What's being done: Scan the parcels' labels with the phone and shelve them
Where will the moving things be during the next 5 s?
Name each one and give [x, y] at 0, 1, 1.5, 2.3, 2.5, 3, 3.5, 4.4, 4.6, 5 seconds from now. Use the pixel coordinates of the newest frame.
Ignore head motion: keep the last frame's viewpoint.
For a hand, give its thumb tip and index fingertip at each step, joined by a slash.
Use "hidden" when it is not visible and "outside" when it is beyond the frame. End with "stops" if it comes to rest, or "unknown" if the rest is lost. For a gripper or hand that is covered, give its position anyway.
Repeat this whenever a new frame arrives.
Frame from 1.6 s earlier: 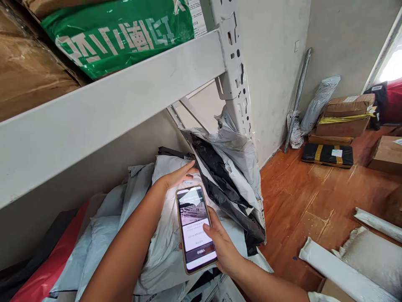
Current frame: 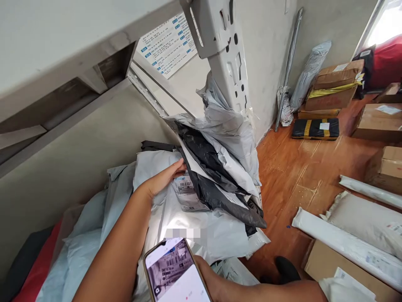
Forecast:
smartphone: [179, 281] [207, 295] [242, 299] outside outside [290, 265] [265, 273] [273, 283] [274, 285] [274, 269]
large white poly mailer: [176, 210] [169, 222] [178, 213] [141, 213] [128, 205] stops
flat dark gray mailer: [217, 200] [208, 207] [202, 197] [204, 235] [211, 232] [205, 231] [185, 230] [188, 227] [187, 226] [195, 231]
left hand: [184, 162]/[196, 167] [177, 177]/[173, 163] [178, 151]/[173, 146] [176, 185]/[176, 176] [199, 192]/[200, 187] [185, 207]/[193, 198] [172, 209]/[180, 196] [172, 208]/[180, 196] [172, 208]/[181, 196] [177, 204]/[179, 198]
right hand: [179, 299]/[159, 271] [211, 283]/[184, 273] unknown

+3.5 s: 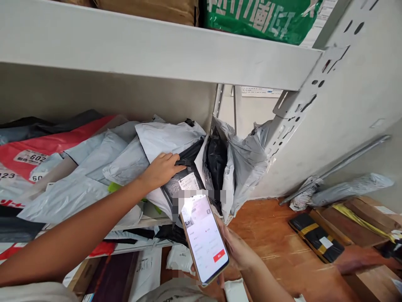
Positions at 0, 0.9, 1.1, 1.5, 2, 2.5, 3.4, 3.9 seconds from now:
smartphone: [203, 238] [205, 243] [206, 242] [210, 242] [216, 256] [199, 214] [206, 246] [212, 219]
flat dark gray mailer: [183, 180] [185, 181] [186, 180] [186, 188] [187, 194] [152, 146] stops
left hand: [178, 167]/[186, 167] [178, 168]/[186, 167] [178, 167]/[186, 167] [182, 168]/[184, 168] [201, 153]/[201, 156] [189, 152]/[187, 153] [200, 180]/[207, 176] [203, 183]/[201, 185]
right hand: [223, 228]/[201, 214] [226, 230]/[199, 215] [225, 255]/[202, 216] [226, 284]/[208, 216] [233, 269]/[206, 243] [188, 218]/[192, 205] [212, 258]/[223, 235] [210, 232]/[209, 214]

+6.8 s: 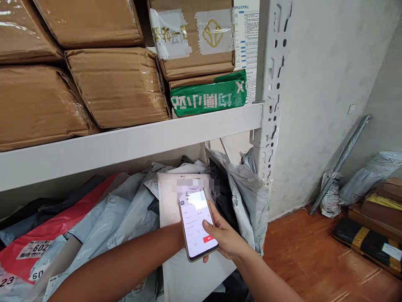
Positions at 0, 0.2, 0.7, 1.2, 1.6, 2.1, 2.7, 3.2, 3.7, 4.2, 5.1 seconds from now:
smartphone: [198, 223] [198, 223] [200, 237] [233, 267] [228, 232] [224, 225] [222, 208] [231, 214] [230, 259] [223, 267] outside
stiff white envelope: hidden hidden hidden [184, 224] [189, 217] [194, 209] [202, 202] [205, 196] [194, 167] stops
crumpled dark gray parcel: [221, 193] [221, 193] [221, 193] [221, 193] [221, 193] [221, 193] [221, 193] [221, 193] [216, 203] [213, 211] [200, 207]
right hand: [202, 222]/[196, 206] [202, 224]/[196, 206] [207, 269]/[200, 209] [248, 263]/[216, 255] [217, 241]/[219, 218] [214, 240]/[216, 213] [218, 219]/[217, 204] [227, 226]/[225, 205] [230, 286]/[215, 258] [221, 288]/[208, 262] outside

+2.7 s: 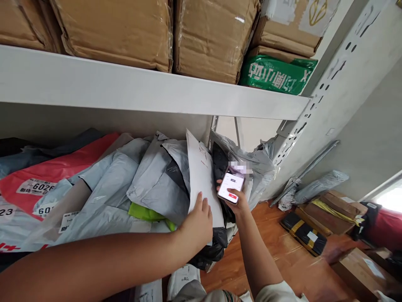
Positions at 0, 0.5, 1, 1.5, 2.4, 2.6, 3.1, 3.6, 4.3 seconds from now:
smartphone: [232, 183] [240, 188] [237, 219] [227, 224] [241, 260] [267, 260] [265, 274] [235, 210] [249, 192]
stiff white envelope: [202, 178] [203, 174] [198, 147] stops
crumpled dark gray parcel: [219, 166] [219, 166] [215, 177] [211, 187] [208, 180] [207, 179] [206, 182] [206, 176] [220, 172]
left hand: [212, 227]/[213, 217] [204, 195]/[209, 202] unknown
right hand: [227, 191]/[226, 179] [236, 196]/[234, 181] [238, 235]/[222, 218] [227, 237]/[214, 220] [258, 255]/[235, 254] [285, 258]/[249, 254] [279, 268]/[247, 264] [244, 196]/[224, 219] [249, 177]/[239, 200]

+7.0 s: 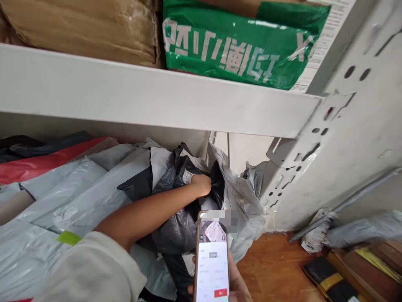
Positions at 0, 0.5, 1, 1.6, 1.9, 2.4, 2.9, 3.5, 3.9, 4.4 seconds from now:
smartphone: [212, 262] [219, 274] [203, 242] [204, 242] [203, 242] [187, 288] outside outside outside [199, 301]
glossy black parcel: [215, 186] [189, 183] [186, 185] [187, 185] [187, 184] [191, 182] [186, 187] stops
small white poly mailer: [222, 234] [222, 234] [222, 234] [222, 234] [222, 234] [222, 234] [216, 219] [207, 209] [207, 203] [209, 203]
left hand: [213, 186]/[206, 187] [186, 184]/[196, 186] [185, 225]/[186, 200] [184, 225]/[185, 202] [183, 226]/[184, 203] [226, 204]/[216, 199] [225, 202]/[219, 203] [200, 195]/[190, 200] [200, 195]/[189, 203] [200, 196]/[188, 203]
right hand: [231, 301]/[210, 239] outside/[219, 244] [226, 234]/[201, 221] [229, 236]/[205, 219] [205, 277]/[212, 219] outside/[189, 250] outside/[198, 264] outside/[197, 270] outside/[206, 265] outside/[211, 260]

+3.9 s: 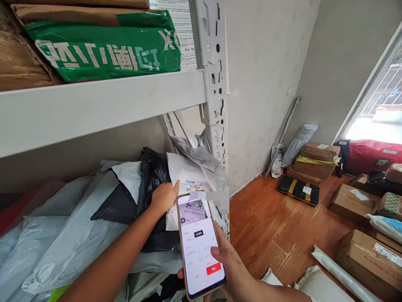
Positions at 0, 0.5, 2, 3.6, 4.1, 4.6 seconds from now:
smartphone: [200, 244] [201, 240] [199, 237] [226, 234] hidden hidden
large white poly mailer: [129, 178] [129, 178] [129, 178] hidden [145, 183] [136, 181]
flat dark gray mailer: [116, 207] [116, 207] [116, 207] hidden [130, 221] [122, 207]
small white poly mailer: [187, 183] [189, 182] [189, 181] [193, 191] stops
right hand: [210, 247]/[199, 219] [211, 242]/[202, 215] [206, 274]/[198, 221] [234, 249]/[214, 236] unknown

